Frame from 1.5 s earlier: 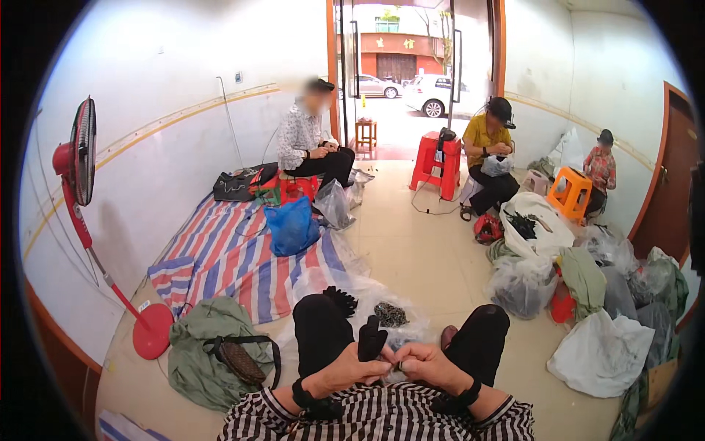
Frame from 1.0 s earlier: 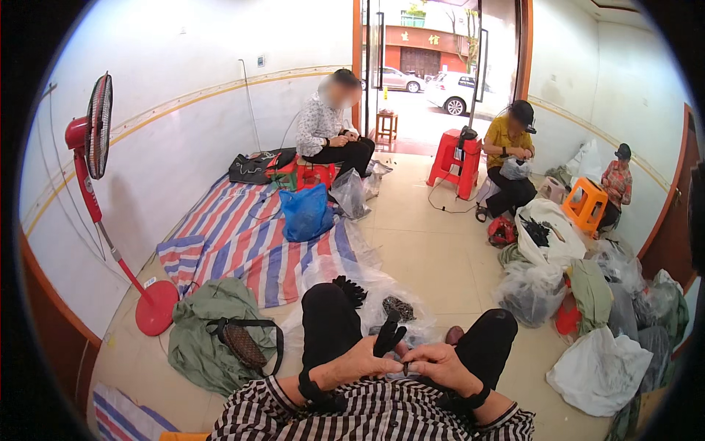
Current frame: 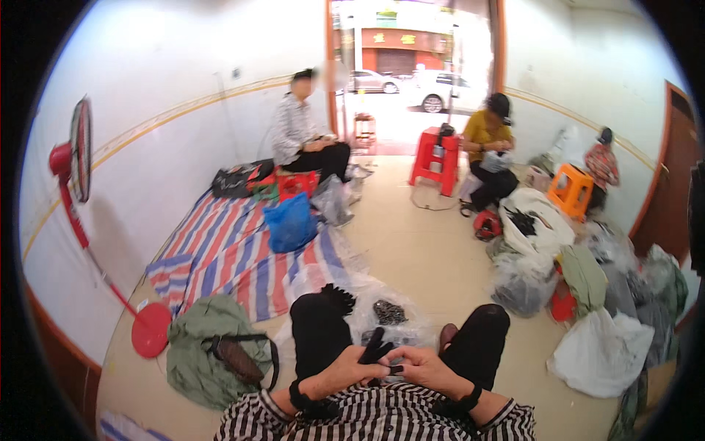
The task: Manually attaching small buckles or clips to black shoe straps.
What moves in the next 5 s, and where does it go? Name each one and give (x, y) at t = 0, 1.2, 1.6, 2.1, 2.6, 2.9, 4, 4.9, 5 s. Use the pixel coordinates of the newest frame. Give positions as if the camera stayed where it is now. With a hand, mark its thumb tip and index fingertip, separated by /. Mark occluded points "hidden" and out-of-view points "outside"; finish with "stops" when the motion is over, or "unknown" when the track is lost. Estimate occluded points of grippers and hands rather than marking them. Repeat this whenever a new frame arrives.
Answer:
bunch of black shoe straps: (376, 347) (376, 360) (364, 304) (381, 314) (383, 316) (389, 325) (386, 331) (375, 338) (371, 336)
black shoe strap: (397, 369) (399, 372) (390, 311) (402, 320) (412, 314) (415, 313) (406, 316) (398, 334) (395, 341)
left hand: (387, 369)/(387, 370) (389, 371)/(388, 376) (389, 316)/(389, 321) (404, 324)/(404, 325) (404, 325)/(408, 325) (404, 327)/(406, 321) (401, 328)/(400, 327) (394, 346)/(391, 343) (393, 348)/(391, 344)
right hand: (397, 369)/(388, 360) (403, 363)/(406, 370) (419, 318)/(415, 316) (420, 310)/(415, 306) (422, 313)/(419, 318) (423, 318)/(422, 329) (414, 318)/(412, 324) (404, 331)/(402, 335) (403, 335)/(401, 340)

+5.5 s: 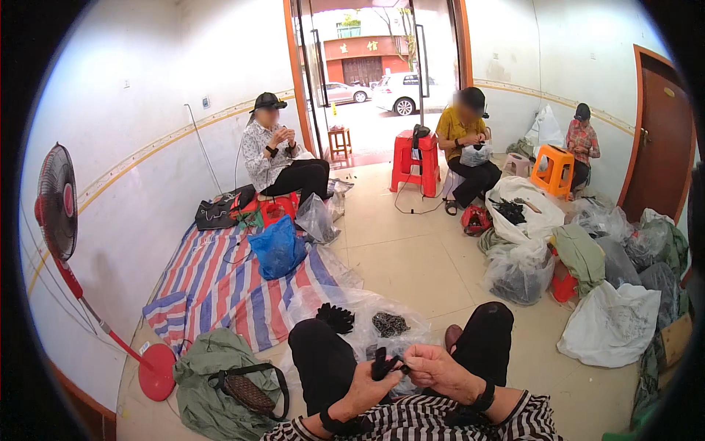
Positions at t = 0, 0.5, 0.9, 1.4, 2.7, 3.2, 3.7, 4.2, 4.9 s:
bunch of black shoe straps: (382, 365) (369, 362) (367, 338) (380, 352) (289, 318) (315, 322) (297, 349) (337, 322) (384, 345)
black shoe strap: (404, 368) (403, 359) (399, 341) (408, 345) (301, 315) hidden hidden hidden hidden
left hand: (401, 372)/(399, 369) (395, 369)/(394, 365) (392, 350)/(392, 357) (400, 361)/(397, 359) (299, 329)/(300, 333) (316, 329)/(314, 327) (304, 349)/(308, 349) (343, 323)/(362, 327) (395, 352)/(411, 357)
right hand: (409, 358)/(407, 364) (413, 344)/(413, 351) (409, 350)/(400, 353) (406, 351)/(408, 354) (412, 357)/(410, 366) (414, 366)/(414, 372) (409, 368)/(408, 375) (409, 343)/(406, 351) (418, 336)/(414, 338)

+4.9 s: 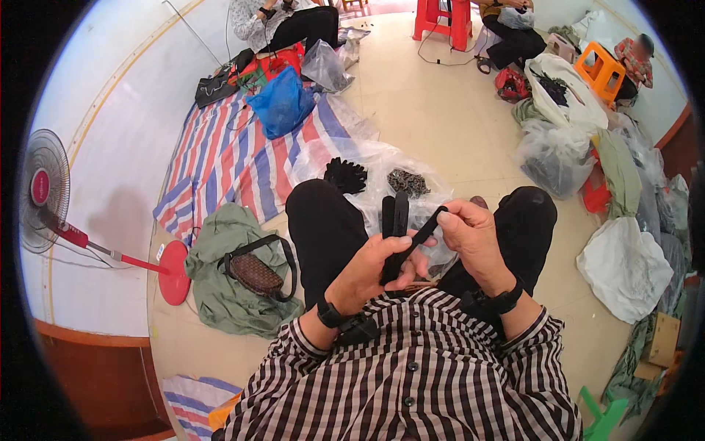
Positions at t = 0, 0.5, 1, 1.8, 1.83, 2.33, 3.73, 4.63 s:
bunch of black shoe straps: (394, 224) (368, 213) (410, 232) (415, 234) (416, 234) (384, 218) (377, 230) (399, 238)
black shoe strap: (422, 234) (400, 217) (423, 227) (430, 229) (430, 229) (403, 208) (410, 238) (436, 256)
handful of small metal buckles: hidden (450, 240) (436, 248) (435, 244) (434, 245) hidden hidden hidden
small metal buckle: hidden hidden hidden hidden hidden (415, 237) (433, 233) (431, 261)
left hand: (409, 236)/(428, 243) (391, 230)/(392, 223) (432, 253)/(430, 236) (428, 252)/(428, 245) (428, 251)/(428, 245) (408, 239)/(407, 239) (396, 243)/(399, 256) (419, 256)/(421, 274)
right hand: (442, 215)/(435, 216) (450, 207)/(433, 215) (448, 216)/(431, 223) (444, 216)/(426, 222) (444, 216)/(426, 223) (437, 223)/(429, 239) (444, 234)/(431, 231) (439, 260)/(430, 249)

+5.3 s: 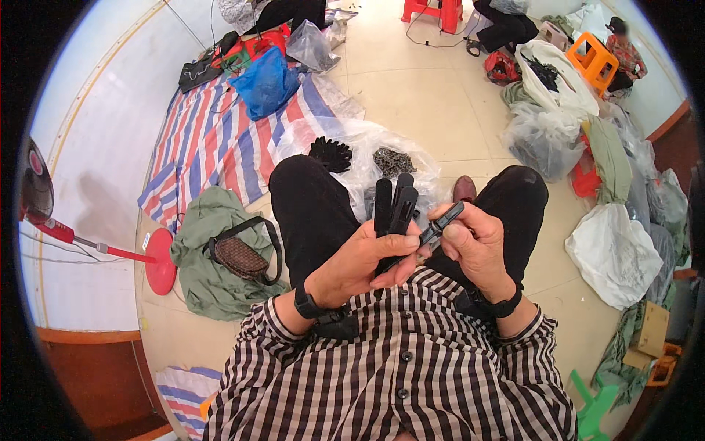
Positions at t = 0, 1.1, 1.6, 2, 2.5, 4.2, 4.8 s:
bunch of black shoe straps: (393, 212) (396, 213) (385, 208) (379, 208) (378, 208) (353, 216) (365, 219)
black shoe strap: (438, 226) (442, 230) (435, 220) (427, 214) (431, 214) (404, 245) (401, 255)
small metal buckle: (434, 229) (431, 237) (423, 229) (415, 226) (419, 226) (425, 240) (413, 257)
left hand: (415, 237)/(421, 251) (416, 234)/(422, 253) (410, 229)/(416, 245) (404, 229)/(410, 244) (404, 227)/(415, 241) (383, 243)/(390, 256) (386, 249)/(392, 258)
right hand: (444, 227)/(433, 214) (440, 240)/(427, 225) (437, 228)/(417, 214) (423, 228)/(411, 218) (423, 228)/(411, 223) (425, 253)/(418, 226) (417, 267)/(411, 242)

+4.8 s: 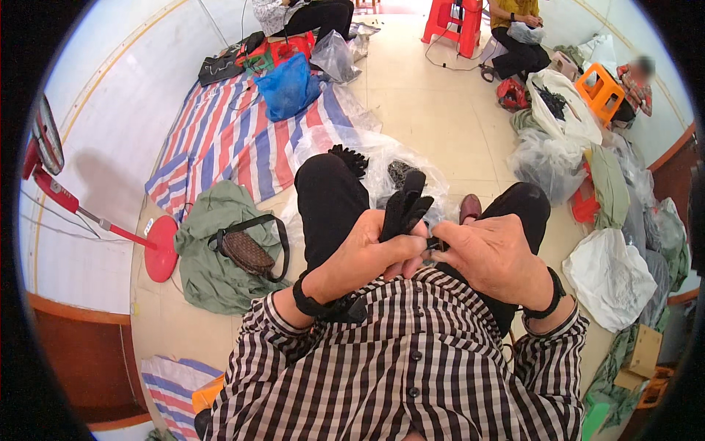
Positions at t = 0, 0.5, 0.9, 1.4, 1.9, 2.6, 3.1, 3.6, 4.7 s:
bunch of black shoe straps: (403, 208) (407, 205) (398, 205) (383, 207) (382, 218) (364, 232) (366, 210) (392, 212) (401, 249)
black shoe strap: (432, 243) (439, 243) (444, 248) (435, 247) (430, 246) (420, 258) (422, 251) (423, 252) (419, 265)
small metal buckle: (442, 245) (452, 243) (461, 248) (452, 246) (447, 245) (444, 257) (444, 252) hidden hidden
left hand: (421, 235)/(423, 245) (429, 241)/(430, 249) (432, 243)/(427, 253) (421, 241)/(418, 248) (414, 242)/(407, 255) (402, 253)/(399, 265) (403, 242)/(398, 255) (415, 252)/(411, 258) (411, 271)/(410, 271)
right hand: (444, 255)/(443, 230) (446, 258)/(449, 239) (450, 263)/(454, 238) (445, 261)/(451, 236) (440, 258)/(446, 233) (440, 264)/(439, 236) (442, 256)/(441, 231) (440, 260)/(430, 233) (425, 276)/(423, 254)

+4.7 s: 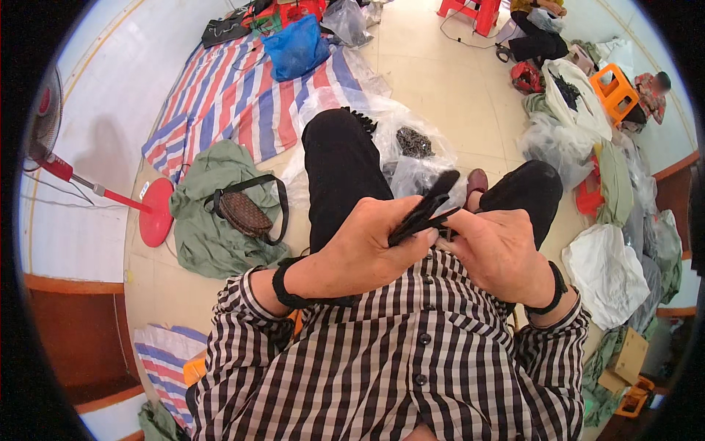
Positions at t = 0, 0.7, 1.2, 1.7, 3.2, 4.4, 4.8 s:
bunch of black shoe straps: (422, 209) (399, 191) (405, 193) (407, 201) (419, 225) (408, 190) (417, 197)
right hand: (445, 243)/(446, 217) (443, 241)/(439, 206) (448, 237)/(445, 214) (441, 241)/(441, 223) (442, 234)/(446, 221) (442, 240)/(445, 218) (446, 251)/(449, 229)

